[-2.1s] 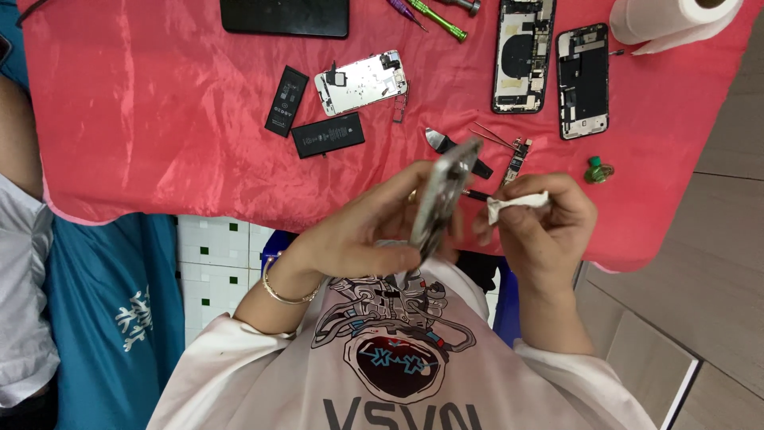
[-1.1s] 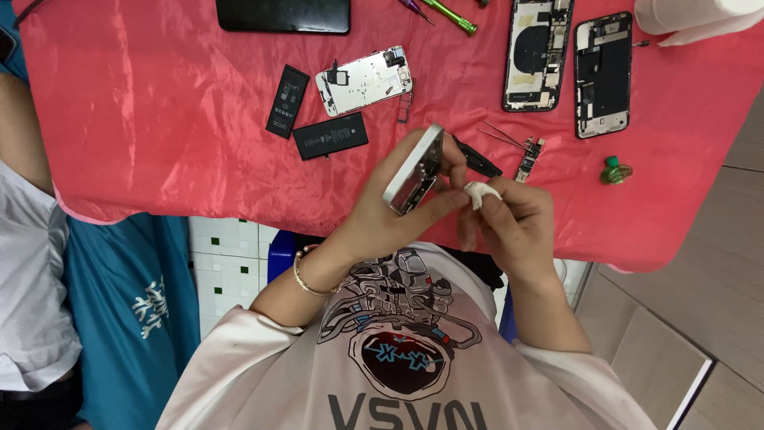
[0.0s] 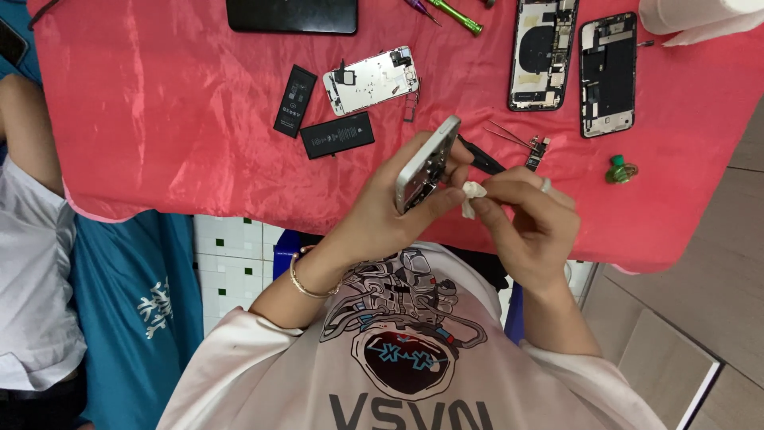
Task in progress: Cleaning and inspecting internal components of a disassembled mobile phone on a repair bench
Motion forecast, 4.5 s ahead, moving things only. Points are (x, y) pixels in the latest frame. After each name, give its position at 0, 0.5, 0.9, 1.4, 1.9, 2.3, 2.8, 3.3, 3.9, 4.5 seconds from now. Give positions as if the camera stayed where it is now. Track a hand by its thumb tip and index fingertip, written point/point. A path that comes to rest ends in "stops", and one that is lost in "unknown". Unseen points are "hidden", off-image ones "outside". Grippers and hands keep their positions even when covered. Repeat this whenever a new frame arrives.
silver phone housing: (427, 165) (430, 169) (425, 166) (422, 166) (433, 178) (433, 166) (436, 161) (442, 161) (438, 164) (411, 176)
crumpled white tissue: (472, 196) (475, 198) (473, 201) (474, 194) (483, 189) (475, 198) (476, 183) (477, 199) (495, 203) (418, 186)
left hand: (463, 190)/(468, 161) (469, 195)/(473, 162) (467, 196)/(465, 154) (468, 193)/(463, 157) (472, 202)/(458, 156) (461, 186)/(464, 155) (477, 211)/(453, 140) (474, 192)/(470, 158) (436, 162)/(459, 172) (429, 159)/(382, 171)
right hand: (475, 194)/(479, 194) (484, 197)/(492, 199) (494, 200)/(495, 202) (478, 210)/(491, 191) (480, 193)/(488, 187) (479, 201)/(488, 195) (484, 194)/(486, 184) (477, 209)/(477, 201) (484, 203)/(508, 197) (421, 192)/(418, 182)

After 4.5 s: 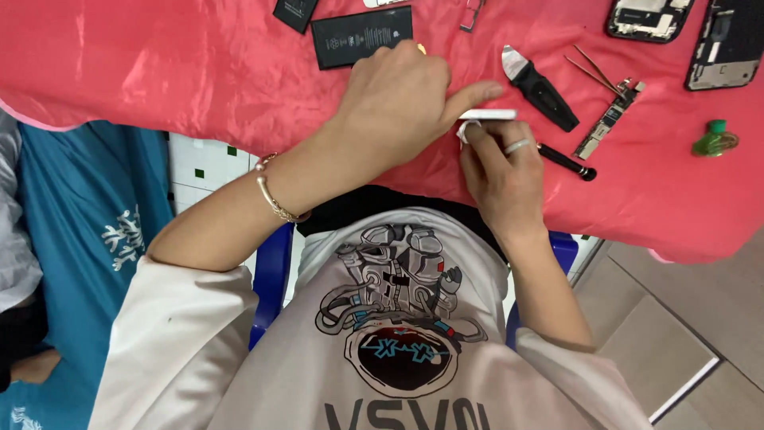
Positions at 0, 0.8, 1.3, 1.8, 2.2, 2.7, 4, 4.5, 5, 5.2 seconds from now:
silver phone housing: (463, 115) (457, 84) (456, 86) (459, 88) (458, 91) (459, 98) (457, 101) (456, 101) (454, 83) (476, 97)
crumpled white tissue: (466, 130) (468, 102) (460, 105) (463, 106) (460, 107) (458, 116) (452, 118) (456, 118) (492, 121) (511, 129)
left hand: (497, 89)/(420, 103) (453, 87)/(427, 86) (424, 73)/(421, 83) (430, 79)/(421, 85) (439, 88)/(426, 89) (430, 86)/(428, 86) (429, 87)/(425, 91) (428, 84)/(422, 95) (439, 96)/(447, 68) (463, 122)/(478, 87)
right hand: (468, 139)/(467, 126) (476, 108)/(470, 94) (478, 102)/(466, 84) (484, 100)/(470, 85) (482, 114)/(463, 98) (472, 120)/(462, 108) (471, 116)/(453, 101) (474, 116)/(460, 99) (502, 130)/(498, 129) (518, 137)/(517, 120)

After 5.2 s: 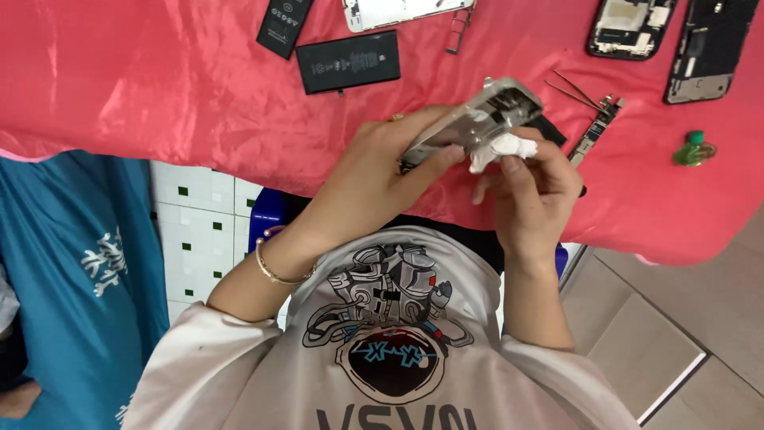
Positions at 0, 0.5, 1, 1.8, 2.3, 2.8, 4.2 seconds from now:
silver phone housing: (470, 125) (497, 177) (455, 113) (451, 109) (450, 113) (451, 116) (453, 121)
crumpled white tissue: (501, 150) (542, 176) (465, 126) (450, 135) stops
left hand: (459, 151)/(471, 114) (488, 209)/(518, 154) (447, 125)/(452, 94) (439, 117)/(451, 96) (441, 121)/(449, 97) (439, 122)/(452, 102) (445, 128)/(455, 108)
right hand: (509, 158)/(507, 142) (541, 184)/(547, 180) (468, 135)/(467, 123) (460, 129)/(458, 118) (459, 127)/(456, 123) (459, 125)/(455, 114) (455, 129)/(453, 123)

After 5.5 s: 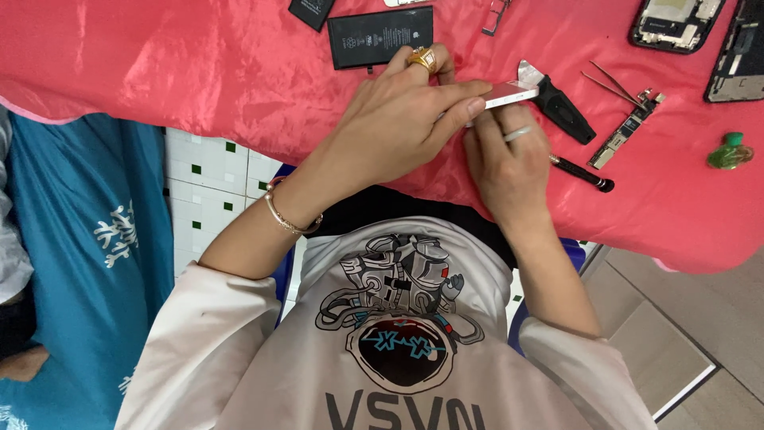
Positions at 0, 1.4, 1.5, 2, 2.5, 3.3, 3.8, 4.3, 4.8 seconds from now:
silver phone housing: (487, 100) (488, 100) (489, 99) (492, 100) (492, 101) (488, 100) (486, 100) (485, 92) (523, 92)
crumpled white tissue: (470, 123) (466, 126) (472, 123) (497, 115) (474, 121) (479, 119) (469, 124) (481, 113) (567, 156)
left hand: (478, 105)/(490, 86) (479, 103)/(491, 90) (479, 103)/(491, 90) (483, 104)/(494, 88) (478, 102)/(495, 93) (478, 105)/(490, 89) (476, 104)/(490, 89) (474, 91)/(466, 102) (507, 74)/(541, 105)
right hand: (475, 115)/(476, 105) (473, 117)/(474, 117) (478, 119)/(480, 113) (506, 111)/(506, 96) (485, 118)/(479, 106) (491, 115)/(488, 102) (481, 118)/(478, 115) (486, 119)/(483, 101) (573, 166)/(581, 157)

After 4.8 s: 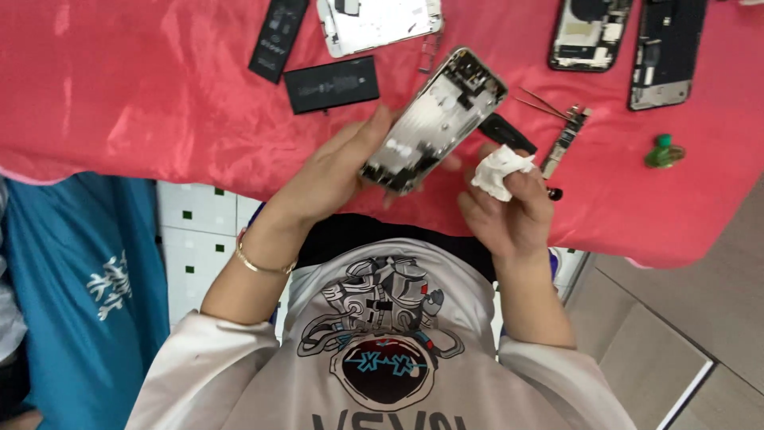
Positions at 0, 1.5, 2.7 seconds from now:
silver phone housing: (433, 122) (483, 204) (480, 209)
crumpled white tissue: (501, 171) (480, 225) hidden
left hand: (410, 109)/(456, 130) (450, 220)/(504, 179) (448, 221)/(508, 180)
right hand: (507, 179)/(513, 171) (493, 207)/(481, 205) (462, 217)/(469, 215)

